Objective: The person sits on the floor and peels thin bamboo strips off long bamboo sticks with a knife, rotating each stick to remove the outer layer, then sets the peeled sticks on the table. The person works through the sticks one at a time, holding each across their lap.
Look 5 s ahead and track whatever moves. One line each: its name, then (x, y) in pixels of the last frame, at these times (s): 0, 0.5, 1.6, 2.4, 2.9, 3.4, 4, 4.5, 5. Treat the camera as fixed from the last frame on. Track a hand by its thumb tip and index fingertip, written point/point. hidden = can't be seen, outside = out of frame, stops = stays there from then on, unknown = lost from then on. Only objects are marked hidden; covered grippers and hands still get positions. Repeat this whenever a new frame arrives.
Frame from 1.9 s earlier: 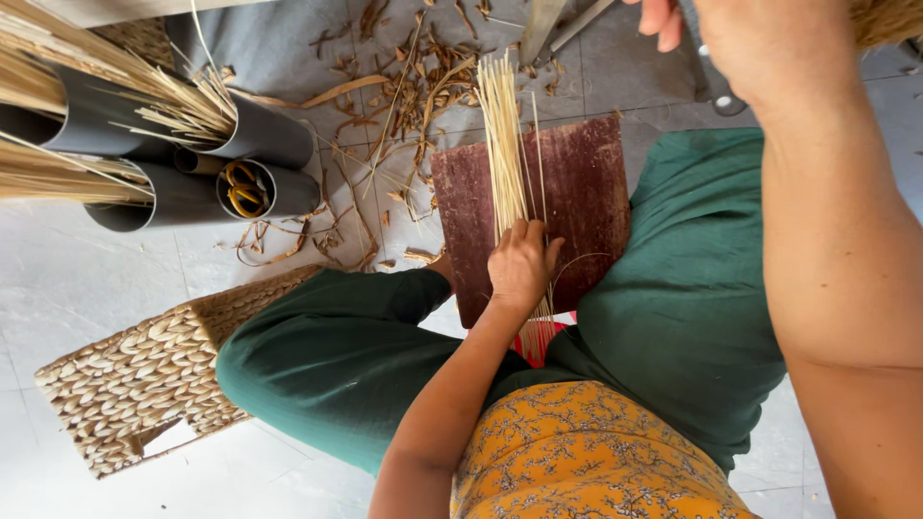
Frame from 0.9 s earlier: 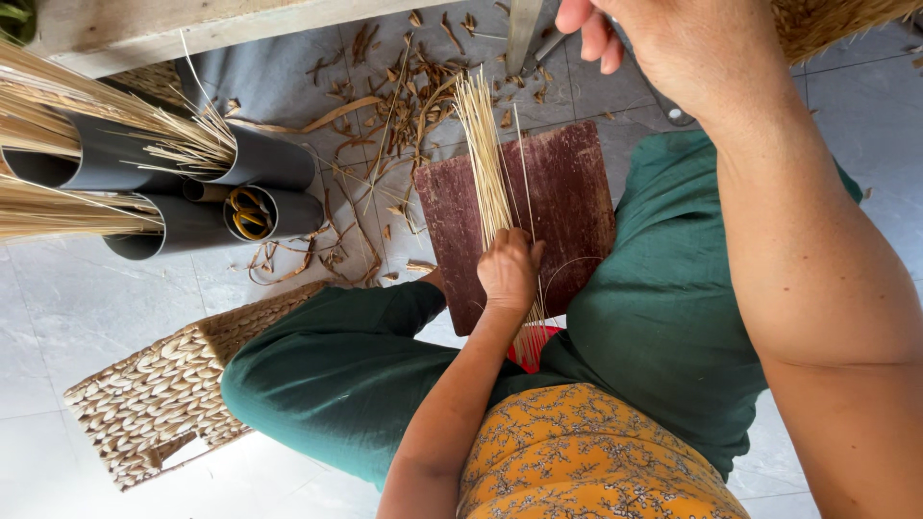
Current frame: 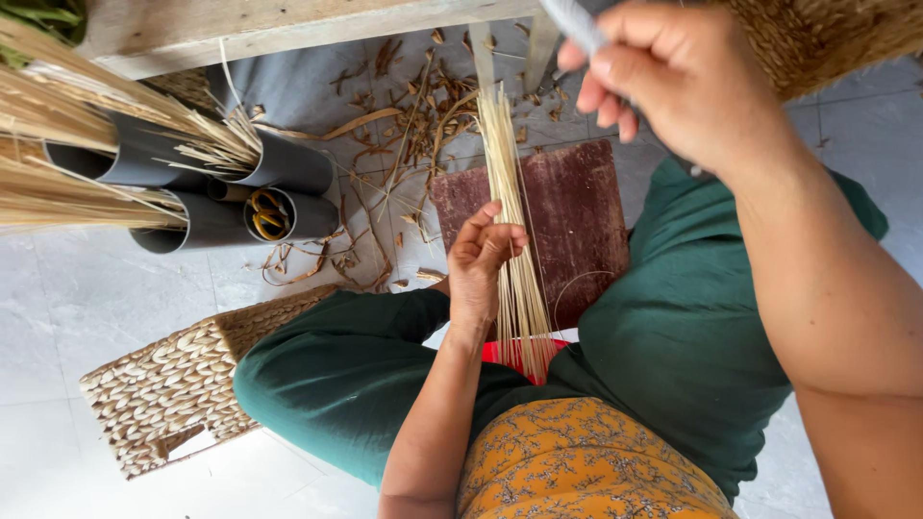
small knife with black handle: (594, 49) (510, 203) (491, 198) (614, 75) (484, 235) (559, 122) (528, 198) (501, 201) (525, 179)
thin bamboo stick: (489, 151) (484, 151) (460, 163) (478, 180) (465, 158) (482, 160) (310, 184) (429, 167) (475, 134)
left hand: (500, 227)/(500, 208) (464, 233)/(471, 233) (426, 246)/(417, 236) (432, 285)/(448, 284) (442, 250)/(457, 246) (423, 271)/(441, 264) (341, 209)/(346, 189) (394, 198)/(399, 180) (422, 228)/(419, 219)
right hand: (598, 61)/(573, 61) (500, 208)/(469, 189) (482, 204)/(446, 179) (594, 45)/(568, 1) (472, 235)/(433, 218) (542, 101)/(508, 76) (507, 192)/(467, 189) (477, 186)/(440, 152) (503, 169)/(466, 127)

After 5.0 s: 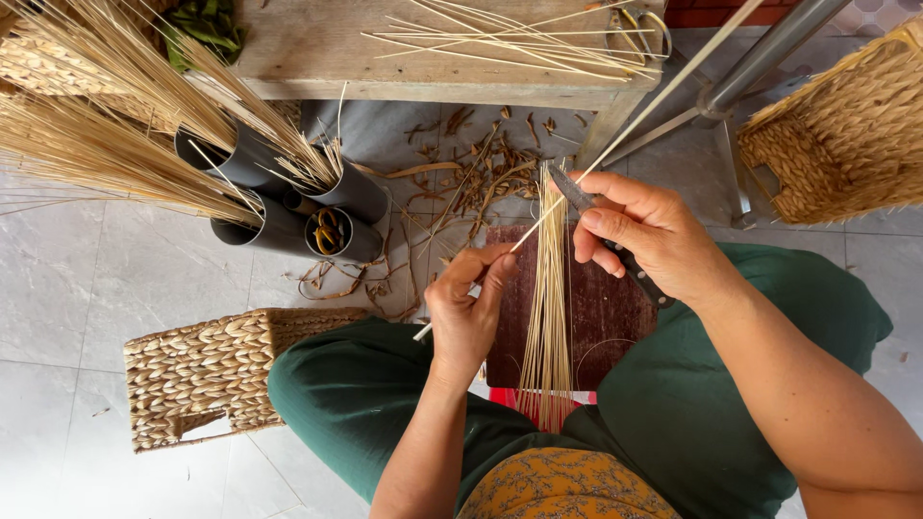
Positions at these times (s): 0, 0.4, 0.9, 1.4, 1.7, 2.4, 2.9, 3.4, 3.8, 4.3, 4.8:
small knife with black handle: (606, 231) (577, 247) (671, 192) (603, 241) (596, 241) (679, 223) (597, 234) (635, 237) (603, 231) (760, 147) (595, 248)
thin bamboo stick: (574, 187) (568, 190) (583, 191) (557, 176) (546, 177) (553, 168) (553, 178) (562, 167) (575, 171) (543, 187) (547, 170)
left hand: (513, 253)/(511, 246) (513, 257)/(514, 250) (504, 275)/(505, 266) (499, 268)/(504, 257) (500, 270)/(505, 262) (500, 265)/(508, 257) (503, 269)/(514, 263) (504, 269)/(513, 263) (503, 278)/(513, 274) (481, 287)/(489, 283) (490, 279)/(502, 277)
right hand: (590, 219)/(564, 182) (561, 248)/(534, 219) (655, 171)/(632, 139) (596, 252)/(576, 169) (575, 248)/(539, 203) (661, 221)/(652, 142) (585, 235)/(555, 194) (611, 235)/(590, 168) (582, 228)/(556, 191) (759, 112)/(761, 57) (576, 251)/(552, 194)

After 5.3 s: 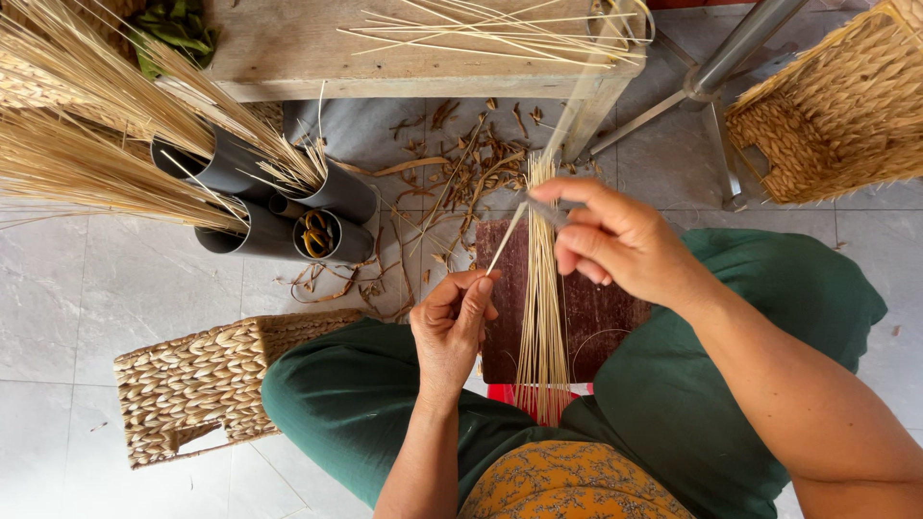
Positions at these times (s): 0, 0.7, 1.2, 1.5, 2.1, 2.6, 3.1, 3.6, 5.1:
small knife with black handle: (580, 234) (570, 247) (559, 257) (603, 215) (626, 232) (583, 229) (696, 171) (586, 254) (739, 155)
thin bamboo stick: (537, 187) (535, 169) (567, 174) (586, 168) (559, 174) (550, 200) (528, 187) (544, 203) (503, 198)
left hand: (486, 281)/(496, 274) (487, 283)/(496, 276) (494, 284)/(502, 279) (495, 292)/(501, 285) (484, 291)/(492, 286) (487, 281)/(484, 272) (471, 278)/(472, 271) (483, 282)/(482, 270) (449, 288)/(456, 283)
right hand: (567, 232)/(542, 191) (554, 247)/(527, 202) (546, 257)/(515, 223) (591, 212)/(568, 175) (597, 231)/(566, 183) (568, 226)/(544, 197) (683, 156)/(670, 103) (571, 260)/(529, 207) (733, 123)/(719, 81)

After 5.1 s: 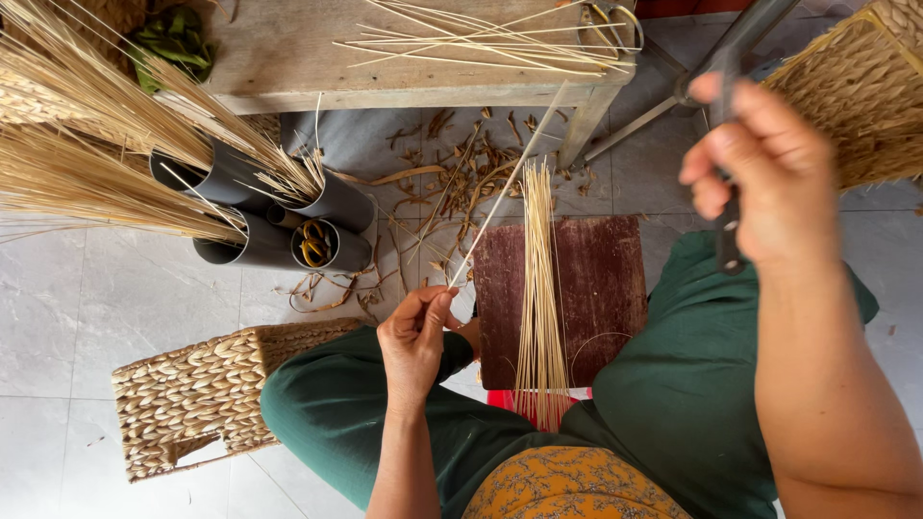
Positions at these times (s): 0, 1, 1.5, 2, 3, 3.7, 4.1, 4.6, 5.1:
small knife with black handle: (725, 159) (540, 219) (531, 26) (556, 63) (622, 161) (549, 253) (630, 192) (555, 271) (543, 269)
thin bamboo stick: (498, 205) (513, 216) (507, 27) hidden hidden hidden hidden hidden hidden
thin bamboo stick: hidden hidden hidden hidden (502, 259) (514, 236) (534, 243) (500, 226) (518, 202)
left hand: (446, 294)/(453, 290) (414, 276)/(409, 266) (404, 267)/(403, 257) (512, 291)/(500, 288) (506, 285)/(508, 284) (498, 303)/(505, 301) (477, 340)/(485, 338) (482, 301)/(489, 298) (494, 294)/(502, 294)
right hand: (718, 128)/(704, 88) (506, 220)/(527, 227) (497, 25)/(512, 17) unknown

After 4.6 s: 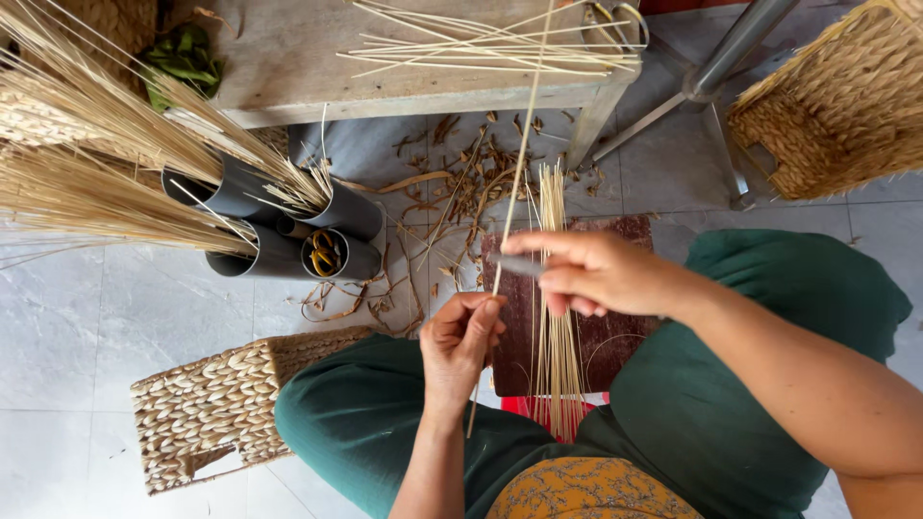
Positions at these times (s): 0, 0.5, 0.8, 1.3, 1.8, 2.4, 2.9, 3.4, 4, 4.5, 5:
small knife with black handle: (565, 275) (553, 273) (634, 208) (552, 284) (677, 173) (561, 274) (669, 184) (585, 265) (637, 229) (585, 279) (604, 261)
thin bamboo stick: (508, 231) (525, 207) (557, 211) (533, 193) (557, 231) (528, 216) (432, 250) (475, 258) (561, 220) (563, 224) (564, 234)
left hand: (492, 307)/(499, 304) (504, 300)/(511, 300) (496, 322)/(504, 324) (499, 302)/(507, 301) (485, 332)/(494, 330) (496, 310)/(504, 305) (458, 301)/(461, 295) (493, 255)/(495, 246) (482, 303)/(486, 290) (512, 316)/(522, 308) (495, 340)/(503, 331)
right hand: (548, 272)/(512, 243) (537, 272)/(510, 254) (608, 185)/(575, 166) (537, 281)/(505, 255) (658, 151)/(626, 126) (542, 276)/(510, 255) (655, 158)/(623, 136) (569, 253)/(542, 220) (620, 221)/(589, 186) (566, 275)/(532, 259) (591, 249)/(557, 230)

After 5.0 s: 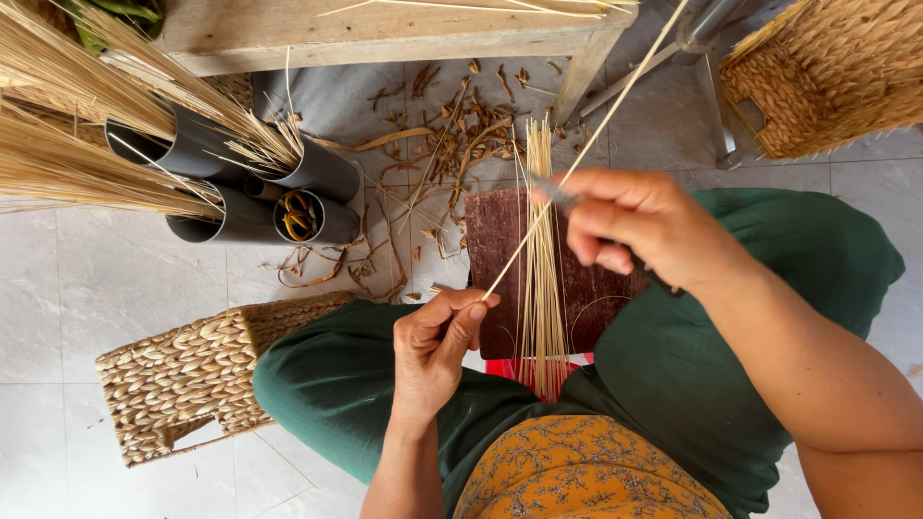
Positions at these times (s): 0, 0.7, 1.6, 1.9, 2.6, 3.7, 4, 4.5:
small knife with black handle: (598, 223) (589, 251) (645, 196) (653, 226) (585, 252) (594, 262) (593, 246) (625, 229)
thin bamboo stick: (555, 195) (548, 207) (552, 230) (528, 218) (546, 214) (539, 225) (544, 233) (542, 240)
left hand: (481, 309)/(489, 299) (481, 313)/(492, 303) (480, 320)/(490, 318) (473, 313)/(486, 311) (492, 306)/(504, 306) (479, 315)/(492, 313) (488, 313)/(498, 311) (472, 331)/(483, 331)
right hand: (585, 211)/(549, 189) (573, 240)/(531, 203) (637, 177)/(599, 158) (632, 195)/(592, 143) (570, 249)/(545, 232) (582, 254)/(541, 216) (574, 248)/(539, 232) (604, 213)/(574, 197)

